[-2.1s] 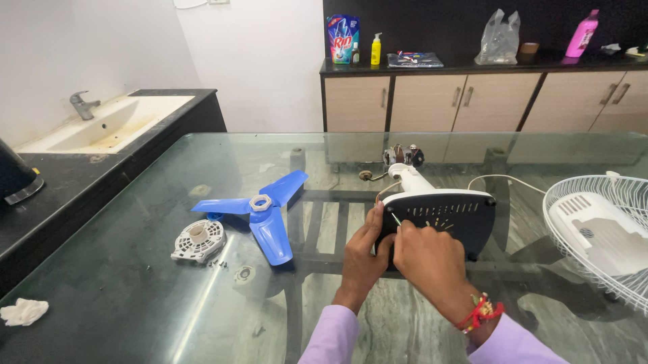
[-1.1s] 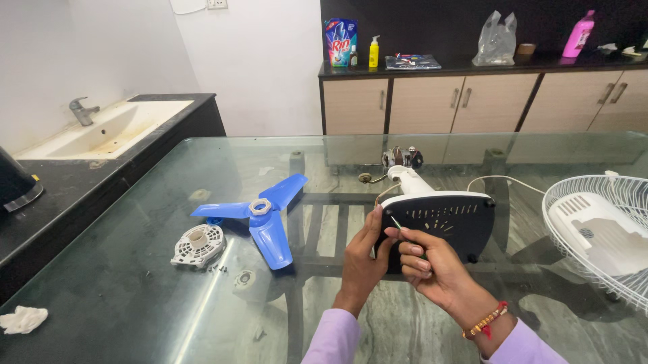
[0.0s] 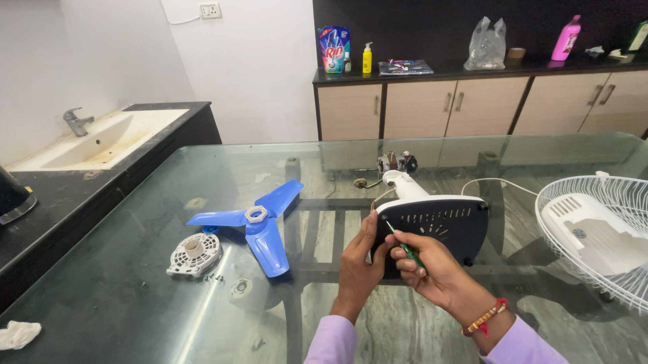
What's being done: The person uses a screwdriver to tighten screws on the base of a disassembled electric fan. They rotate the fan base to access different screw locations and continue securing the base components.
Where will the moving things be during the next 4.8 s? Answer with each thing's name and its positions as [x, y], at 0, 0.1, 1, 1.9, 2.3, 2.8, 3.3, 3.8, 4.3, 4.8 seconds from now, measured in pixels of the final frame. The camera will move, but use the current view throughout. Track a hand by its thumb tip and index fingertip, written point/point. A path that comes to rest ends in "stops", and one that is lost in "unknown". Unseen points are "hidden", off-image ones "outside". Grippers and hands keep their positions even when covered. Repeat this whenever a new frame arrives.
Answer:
green-handled screwdriver: [406, 248] [406, 247] [405, 251] [407, 246] [407, 250] [406, 242] [407, 244] [409, 241] [393, 231] [396, 231]
right hand: [399, 233]/[391, 242] [399, 231]/[384, 241] [400, 236]/[393, 246] [403, 231]/[392, 248] [400, 232]/[386, 242] [395, 235]/[396, 243] [396, 236]/[396, 244] [397, 233]/[400, 236] [393, 239]/[401, 249] [403, 235]/[403, 246]

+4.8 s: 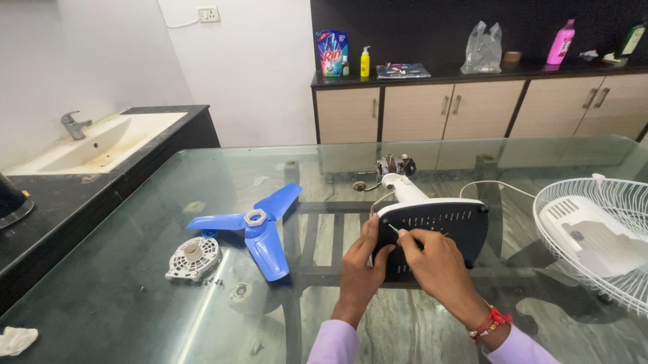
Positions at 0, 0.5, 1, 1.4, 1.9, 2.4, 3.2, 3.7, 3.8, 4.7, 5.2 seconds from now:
green-handled screwdriver: [399, 234] [411, 251] [407, 245] [409, 254] [400, 238] [408, 249] [400, 237] [410, 246] [424, 238] [402, 244] [425, 242]
right hand: [406, 238]/[406, 249] [403, 234]/[387, 241] [401, 241]/[402, 248] [407, 240]/[392, 249] [399, 237]/[386, 243] [401, 230]/[390, 251] [401, 240]/[400, 249] [407, 250]/[409, 252] [416, 238]/[417, 240] [387, 237]/[394, 220] [401, 245]/[410, 235]

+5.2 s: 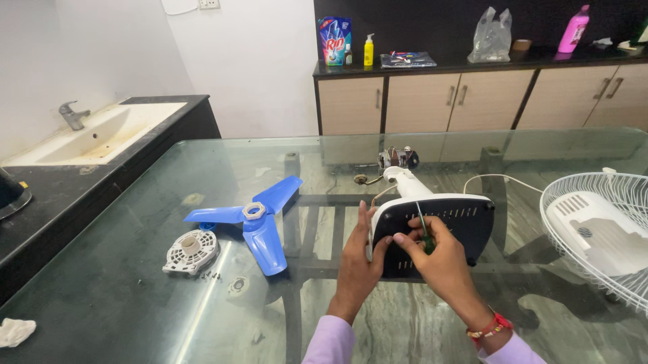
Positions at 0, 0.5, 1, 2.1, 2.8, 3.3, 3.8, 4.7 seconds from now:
green-handled screwdriver: [426, 236] [412, 246] [403, 245] [407, 248] [408, 249] [406, 249] [407, 250] [398, 243]
left hand: [387, 237]/[363, 201] [384, 239]/[383, 211] [383, 239]/[384, 211] [380, 239]/[381, 211] stops
right hand: [401, 239]/[411, 228] [403, 254]/[404, 239] [392, 248]/[396, 237] [397, 227]/[395, 253] [407, 234]/[398, 250] [406, 234]/[396, 251] [404, 236]/[396, 254] [397, 230]/[385, 239]

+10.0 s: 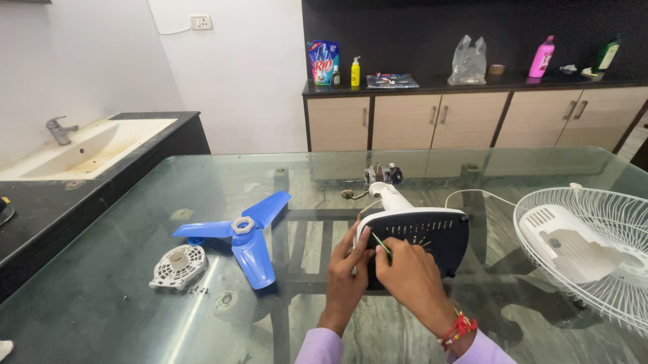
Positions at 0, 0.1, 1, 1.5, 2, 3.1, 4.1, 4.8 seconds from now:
green-handled screwdriver: [387, 251] [385, 248] [389, 253] [387, 248] [393, 263] [392, 257] [395, 263] [395, 264]
right hand: [381, 248]/[385, 258] [382, 241]/[376, 260] [385, 243]/[371, 255] [387, 239]/[382, 259] [392, 250]/[374, 253] stops

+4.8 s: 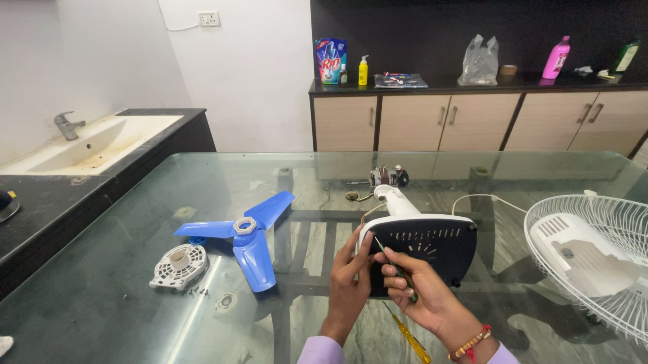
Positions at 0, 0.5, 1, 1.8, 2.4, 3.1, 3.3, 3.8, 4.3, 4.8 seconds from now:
green-handled screwdriver: [396, 269] [394, 262] [399, 274] [413, 281] [442, 317] [581, 330] [538, 300] [397, 262] [394, 258] [395, 255]
yellow-handled screwdriver: [409, 337] [409, 337] [409, 337] [409, 337] [469, 355] hidden hidden hidden hidden hidden
right hand: [391, 249]/[379, 260] [392, 250]/[380, 259] [394, 256]/[384, 268] [390, 282]/[396, 284] [438, 326]/[436, 316] [570, 335]/[584, 330] [524, 316]/[543, 312] [393, 270]/[389, 276] [392, 263]/[382, 265] [392, 255]/[383, 263]

